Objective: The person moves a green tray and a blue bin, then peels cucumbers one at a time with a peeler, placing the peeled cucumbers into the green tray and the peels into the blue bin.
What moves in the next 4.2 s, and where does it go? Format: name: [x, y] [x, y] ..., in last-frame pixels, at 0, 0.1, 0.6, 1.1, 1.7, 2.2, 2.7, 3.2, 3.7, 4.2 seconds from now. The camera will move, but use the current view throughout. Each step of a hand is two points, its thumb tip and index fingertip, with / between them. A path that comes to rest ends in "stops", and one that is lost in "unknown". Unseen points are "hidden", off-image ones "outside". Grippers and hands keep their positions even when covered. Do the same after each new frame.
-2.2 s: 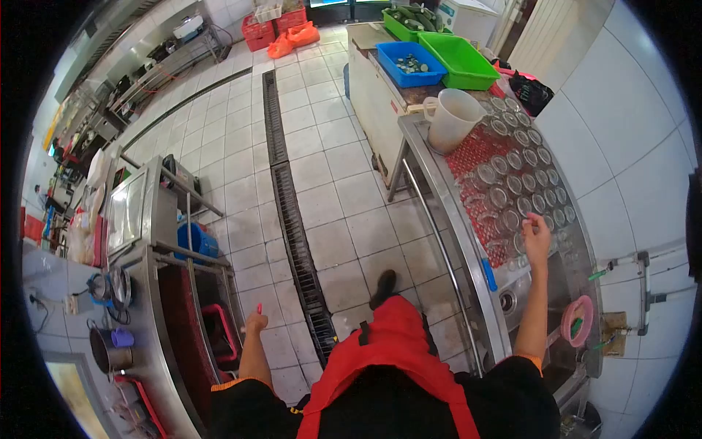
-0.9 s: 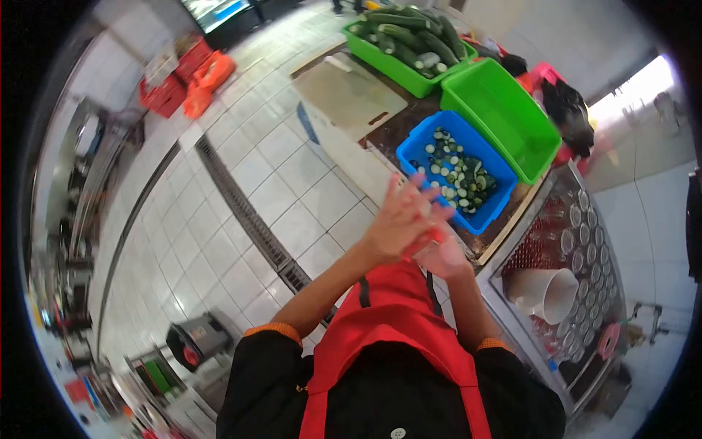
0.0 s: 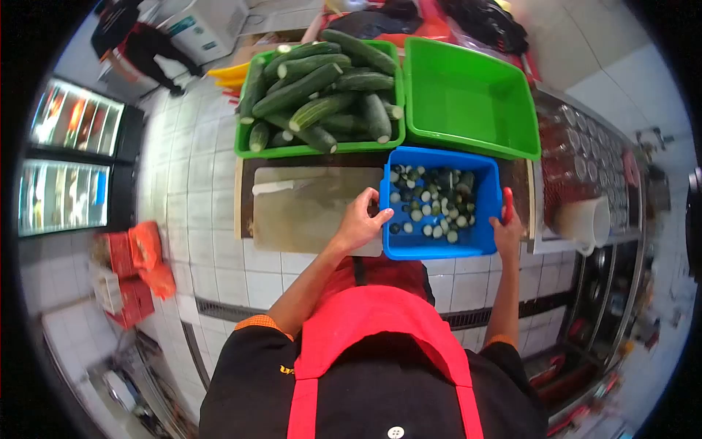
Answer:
red vegetable peeler: [508, 204] [508, 201] [528, 158] [577, 149] [579, 381] outside outside outside [578, 366] [568, 171]
green plastic tray: [469, 99] [469, 99] [471, 98] [544, 71] [630, 318] outside outside [597, 423] [618, 306] [520, 94]
left hand: [391, 209]/[382, 202] [389, 206]/[383, 198] [391, 204]/[382, 190] [390, 199]/[383, 187] [420, 194]/[424, 180] [466, 226]/[467, 211] [504, 268]/[499, 252] [460, 244]/[458, 226] [331, 147]/[322, 123] [317, 88]/[307, 65]
right hand: [494, 216]/[502, 211] [496, 208]/[504, 207] [518, 132]/[516, 136] [576, 122]/[573, 116] [600, 366]/[602, 364] outside outside outside [597, 354]/[602, 345] [561, 144]/[559, 138]

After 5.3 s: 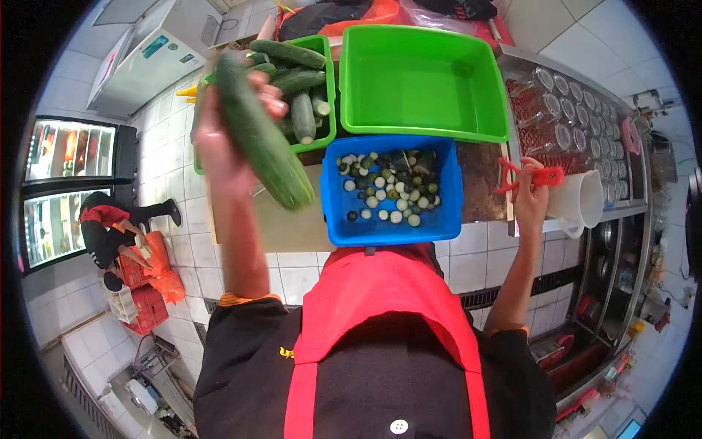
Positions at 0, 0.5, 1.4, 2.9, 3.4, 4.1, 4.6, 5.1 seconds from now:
red vegetable peeler: [529, 176] [439, 182] [371, 232] [385, 146] [378, 242] [376, 171] [392, 139] [384, 246]
long cucumber: [261, 132] [363, 190] [317, 144] [353, 175] [321, 149] [347, 172] [359, 179] [337, 156]
left hand: [208, 84]/[250, 64] [347, 132]/[381, 144] [267, 112]/[304, 104] [328, 119]/[365, 129] [270, 110]/[312, 110] [315, 111]/[354, 120] [337, 117]/[373, 127] [297, 109]/[337, 115]
right hand: [526, 163]/[521, 160] [431, 220]/[442, 171] [384, 244]/[382, 239] [396, 166]/[392, 152] [391, 248]/[387, 242] [386, 186]/[384, 175] [402, 156]/[400, 142] [400, 256]/[395, 247]

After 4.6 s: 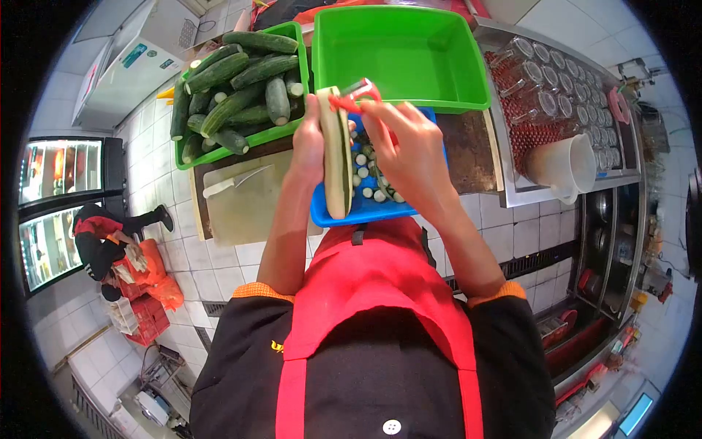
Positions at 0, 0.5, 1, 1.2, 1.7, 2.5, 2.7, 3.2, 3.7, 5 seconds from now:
red vegetable peeler: [360, 102] [364, 216] [377, 112] [376, 123] [382, 161] [409, 171] [384, 157] [359, 89] [353, 206] [356, 122]
long cucumber: [336, 153] [311, 133] [350, 171] [352, 177] [328, 146] [335, 138] [352, 124] [341, 148] [295, 113] [338, 133]
left hand: [306, 91]/[345, 98] [269, 91]/[309, 92] [341, 100]/[372, 121] [341, 106]/[367, 126] [288, 89]/[329, 95] [289, 91]/[331, 97] [315, 96]/[356, 101] [315, 117]/[356, 126] [266, 96]/[297, 81] [316, 105]/[345, 105]
right hand: [372, 118]/[369, 105] [382, 226]/[376, 217] [390, 125]/[388, 114] [387, 137]/[386, 129] [391, 171]/[389, 160] [393, 191]/[407, 171] [367, 180]/[387, 155] [371, 103]/[369, 88] [365, 215]/[360, 203] [366, 127]/[364, 120]

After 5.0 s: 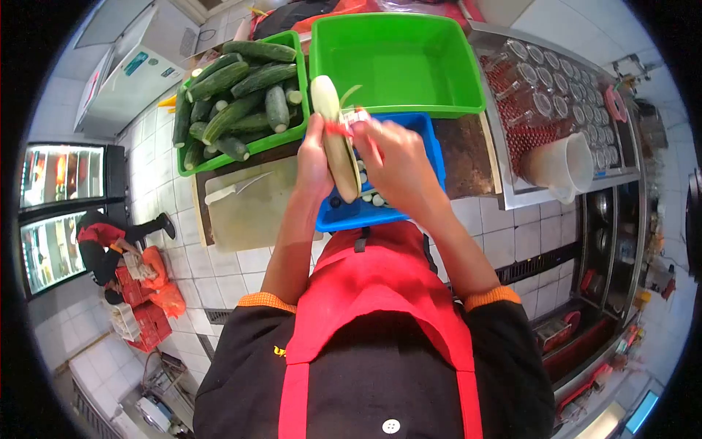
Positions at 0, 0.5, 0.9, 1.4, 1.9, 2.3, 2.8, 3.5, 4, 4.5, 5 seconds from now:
red vegetable peeler: [351, 127] [388, 160] [365, 102] [363, 135] [368, 217] [402, 120] [389, 195] [382, 196] [380, 204] [369, 196] [308, 84]
long cucumber: [335, 138] [341, 133] [346, 155] [324, 144] [314, 116] [361, 121] [344, 99] [394, 42] stops
slightly curved cucumber: [231, 116] [231, 116] [231, 116] [231, 116] [231, 116] [231, 116] [231, 116] [231, 116] [232, 115] [184, 142] [309, 156]
left hand: [313, 111]/[341, 111] [312, 98]/[348, 102] [324, 114]/[356, 120] [294, 109]/[328, 107] [287, 87]/[318, 77] [339, 83]/[368, 85] [320, 73]/[341, 75] [279, 53]/[274, 49] [232, 120]/[199, 125] [171, 151]/[186, 141] [270, 122]/[315, 112]
right hand: [361, 131]/[359, 125] [398, 171]/[396, 163] [377, 110]/[376, 100] [377, 145]/[375, 138] [377, 225]/[375, 218] [408, 133]/[409, 121] [404, 201]/[405, 199] [390, 197]/[392, 192] [387, 201]/[390, 198] [380, 198]/[376, 193] [333, 117]/[325, 88]

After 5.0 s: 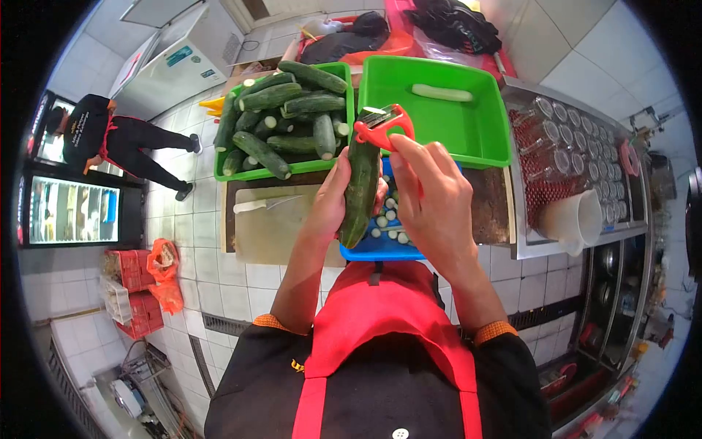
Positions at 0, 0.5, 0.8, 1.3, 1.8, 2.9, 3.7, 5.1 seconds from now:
red vegetable peeler: [385, 128] [378, 206] [407, 208] [390, 192] [416, 143] [413, 196] [401, 225] [404, 204]
slightly curved cucumber: [360, 189] [341, 154] [352, 159] [358, 170] [389, 196] [373, 179] [352, 174] [353, 236]
left hand: [335, 151]/[374, 150] [315, 136]/[348, 129] [330, 132]/[363, 130] [338, 140]/[372, 148] [371, 156]/[398, 163] [360, 139]/[388, 155] [328, 141]/[360, 149] [367, 199]/[372, 212]
right hand: [401, 161]/[400, 135] [389, 230]/[385, 222] [415, 223]/[413, 211] [403, 208]/[403, 201] [424, 165]/[423, 151] [430, 215]/[431, 210] [410, 241]/[408, 233] [422, 203]/[405, 195]

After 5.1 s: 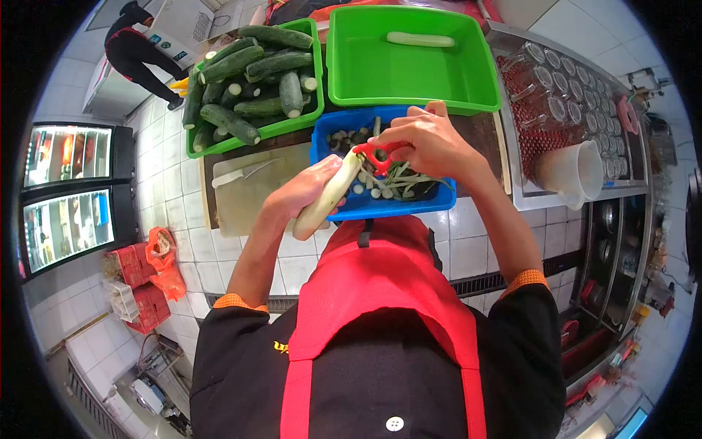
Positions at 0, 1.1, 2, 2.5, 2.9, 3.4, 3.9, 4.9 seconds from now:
red vegetable peeler: [378, 155] [364, 149] [377, 107] [369, 193] [376, 93] [390, 100] [369, 192] [359, 112]
slightly curved cucumber: [329, 195] [349, 150] [353, 157] [321, 123] [357, 153] [363, 154] [316, 124] [348, 152]
left hand: [338, 154]/[347, 167] [328, 115]/[359, 123] [339, 112]/[363, 119] [292, 95]/[324, 88] [342, 104]/[370, 108] [352, 110]/[374, 110] [287, 95]/[311, 89] [323, 103]/[356, 108]
right hand: [398, 152]/[378, 144] [380, 161]/[378, 157] [393, 119]/[395, 115] [386, 205]/[382, 194] [394, 118]/[391, 104] [408, 116]/[405, 107] [384, 201]/[381, 192] [378, 130]/[376, 120]

